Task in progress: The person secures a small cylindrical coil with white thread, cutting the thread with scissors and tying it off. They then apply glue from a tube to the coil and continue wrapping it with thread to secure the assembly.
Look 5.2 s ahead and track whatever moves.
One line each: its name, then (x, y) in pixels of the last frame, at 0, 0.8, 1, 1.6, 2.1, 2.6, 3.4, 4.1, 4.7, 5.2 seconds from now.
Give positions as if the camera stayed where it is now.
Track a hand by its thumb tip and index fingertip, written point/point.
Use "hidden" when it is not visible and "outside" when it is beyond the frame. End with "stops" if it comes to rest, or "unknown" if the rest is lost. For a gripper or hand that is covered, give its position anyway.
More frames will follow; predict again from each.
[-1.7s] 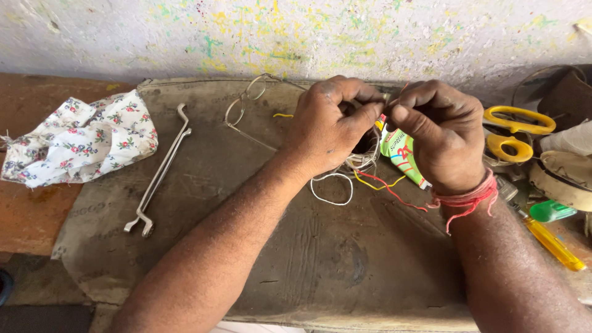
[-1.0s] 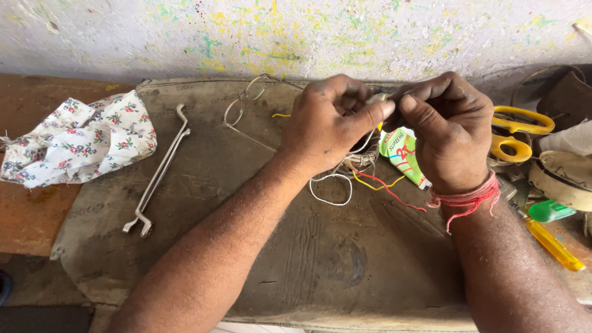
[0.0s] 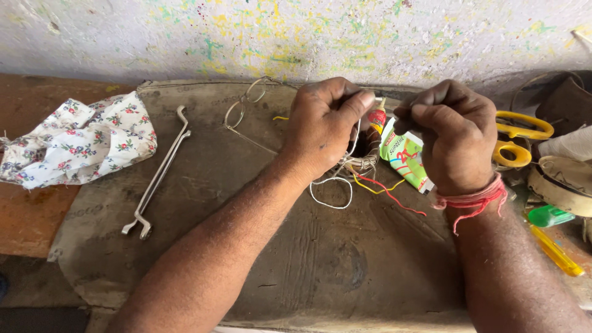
white thread: (339, 171) (333, 189) (332, 189) (332, 190) (333, 195) stops
thin copper wire needle: (393, 105) hidden hidden (385, 114) (392, 114) (389, 115) (385, 118) (387, 117) hidden hidden
left hand: (371, 95)/(368, 108) (377, 113)/(369, 115) (379, 114)/(367, 118) (385, 129)/(379, 108) (386, 119)/(382, 110) (383, 126)/(379, 116) (377, 119)/(369, 118) (379, 117)/(374, 113) (378, 124)/(375, 121) (373, 108)/(364, 112)
right hand: (423, 111)/(417, 108) (377, 125)/(380, 101) (379, 126)/(387, 108) (397, 115)/(401, 114) (398, 113)/(401, 116) (399, 119)/(399, 119) (393, 121)/(394, 120) (398, 117)/(397, 117) (402, 108)/(403, 108) (390, 127)/(396, 122)

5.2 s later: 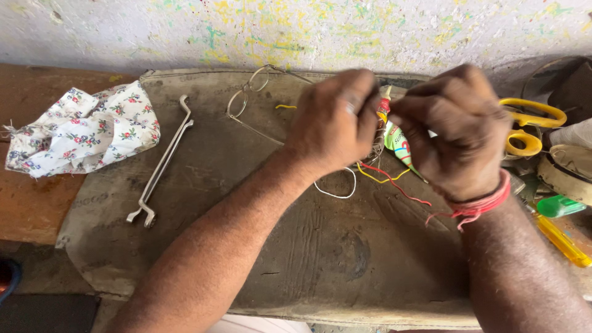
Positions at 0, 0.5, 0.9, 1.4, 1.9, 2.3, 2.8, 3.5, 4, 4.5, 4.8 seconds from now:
white thread: (337, 185) (334, 184) (336, 189) (333, 173) (331, 188) (334, 184) (333, 176) (328, 171) (332, 182) (331, 176) (333, 181)
thin copper wire needle: hidden hidden hidden (363, 102) (365, 103) (366, 104) (367, 105) hidden hidden (389, 103) hidden
left hand: (376, 96)/(367, 101) (369, 97)/(367, 101) (383, 117)/(374, 112) (359, 83)/(356, 87) (379, 131)/(375, 130) (367, 93)/(359, 91) (362, 87)/(358, 94) (362, 99)/(360, 106) (374, 107)/(370, 104) (380, 94)/(377, 100) (383, 108)/(379, 106)
right hand: (394, 116)/(400, 110) (376, 132)/(381, 130) (420, 106)/(432, 110) (374, 128)/(378, 132) (401, 101)/(405, 103) (396, 114)/(409, 120) (374, 128)/(379, 128) (393, 112)/(399, 89) (389, 107)/(390, 102) (392, 107)/(405, 105) (393, 109)/(404, 103)

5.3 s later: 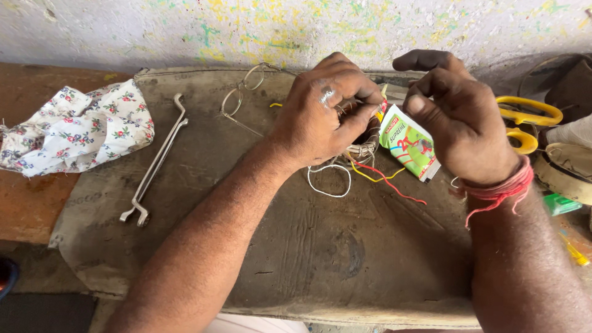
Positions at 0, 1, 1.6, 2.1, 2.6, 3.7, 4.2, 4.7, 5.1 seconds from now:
white thread: (329, 172) (334, 189) (333, 190) (331, 179) (328, 183) (326, 191) (325, 191) (327, 189) (331, 191)
left hand: (376, 107)/(368, 104) (381, 111)/(386, 101) (380, 107)/(377, 108) (375, 104)/(370, 105) (371, 101)/(367, 102) (375, 110)/(372, 107) (376, 116)/(373, 113) (378, 116)/(376, 115) (384, 117)/(383, 114)
right hand: (407, 105)/(409, 109) (401, 100)/(401, 106) (406, 97)/(409, 92) (392, 100)/(390, 93) (410, 99)/(404, 100) (404, 106)/(391, 117) (395, 122)/(400, 117) (401, 126)/(421, 101) (416, 112)/(402, 131)

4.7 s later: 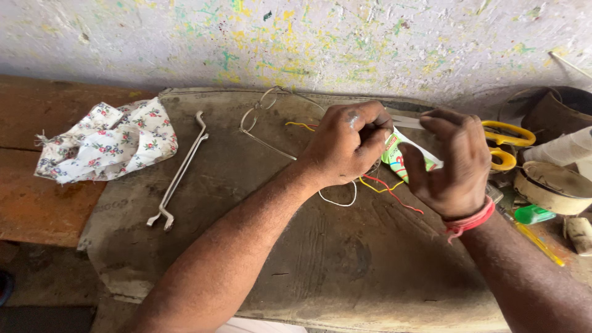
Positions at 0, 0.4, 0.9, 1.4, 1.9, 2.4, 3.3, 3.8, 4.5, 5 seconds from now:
white thread: (339, 196) (342, 198) (339, 199) (341, 199) (343, 202) (341, 201) (334, 178) (366, 150) (304, 173) (302, 214)
left hand: (385, 133)/(383, 131) (390, 134)/(390, 131) (388, 136)/(388, 132) (390, 134)/(388, 132) (390, 139)/(389, 136) (395, 142)/(390, 139) (344, 95)/(343, 93) (369, 169)/(366, 167) (336, 205)/(329, 200) (315, 141)/(301, 153)
right hand: (405, 142)/(423, 120) (416, 130)/(404, 146) (406, 139)/(411, 134) (419, 137)/(431, 120) (407, 149)/(407, 139) (417, 137)/(413, 147) (385, 147)/(385, 155) (585, 62)/(570, 72) (350, 210)/(356, 208) (345, 239)/(355, 244)

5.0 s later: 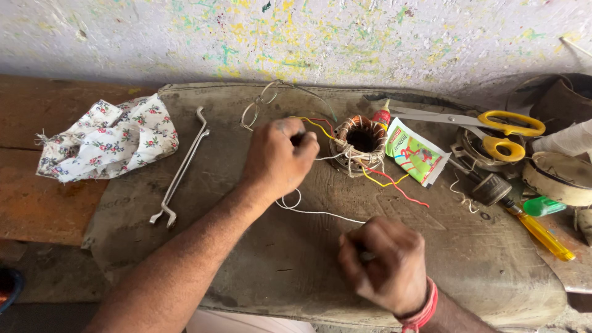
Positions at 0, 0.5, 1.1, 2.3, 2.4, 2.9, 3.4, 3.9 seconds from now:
white thread: (301, 209) (306, 210) (324, 210) (319, 209) (319, 209) (319, 209) (319, 210) (332, 213)
left hand: (312, 134)/(299, 146) (314, 141)/(301, 154) (334, 165)/(329, 162) (316, 162)/(317, 153) (315, 162)/(316, 153) (315, 162)/(316, 155) (330, 165)/(325, 162) (338, 178)/(326, 176)
right hand: (345, 235)/(356, 240) (358, 206)/(362, 211) (365, 201)/(370, 203) (362, 193)/(364, 196) (363, 193)/(364, 195) (363, 188)/(366, 190) (342, 179)/(351, 179) (361, 186)/(361, 170)

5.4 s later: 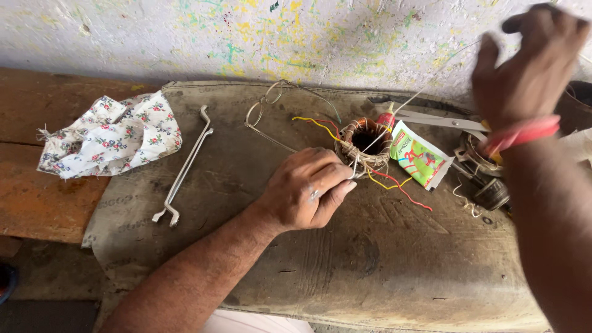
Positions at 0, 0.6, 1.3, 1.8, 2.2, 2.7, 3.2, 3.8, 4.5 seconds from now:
white thread: (388, 125) (352, 174) (358, 156) (360, 152) (355, 159) (349, 169) (346, 172) (355, 185) (394, 121)
left hand: (351, 184)/(348, 178) (345, 154)/(356, 136) (355, 151)/(357, 145) (354, 155)/(354, 146) (352, 155)/(356, 145) (355, 153)/(356, 145) (356, 158)/(356, 147) stops
right hand: (488, 50)/(502, 23) (385, 138)/(379, 132) (374, 112)/(378, 119) (374, 110)/(377, 120) (395, 116)/(391, 125) (359, 207)/(355, 199) (365, 226)/(355, 202) (388, 132)/(384, 124) (453, 72)/(453, 62)

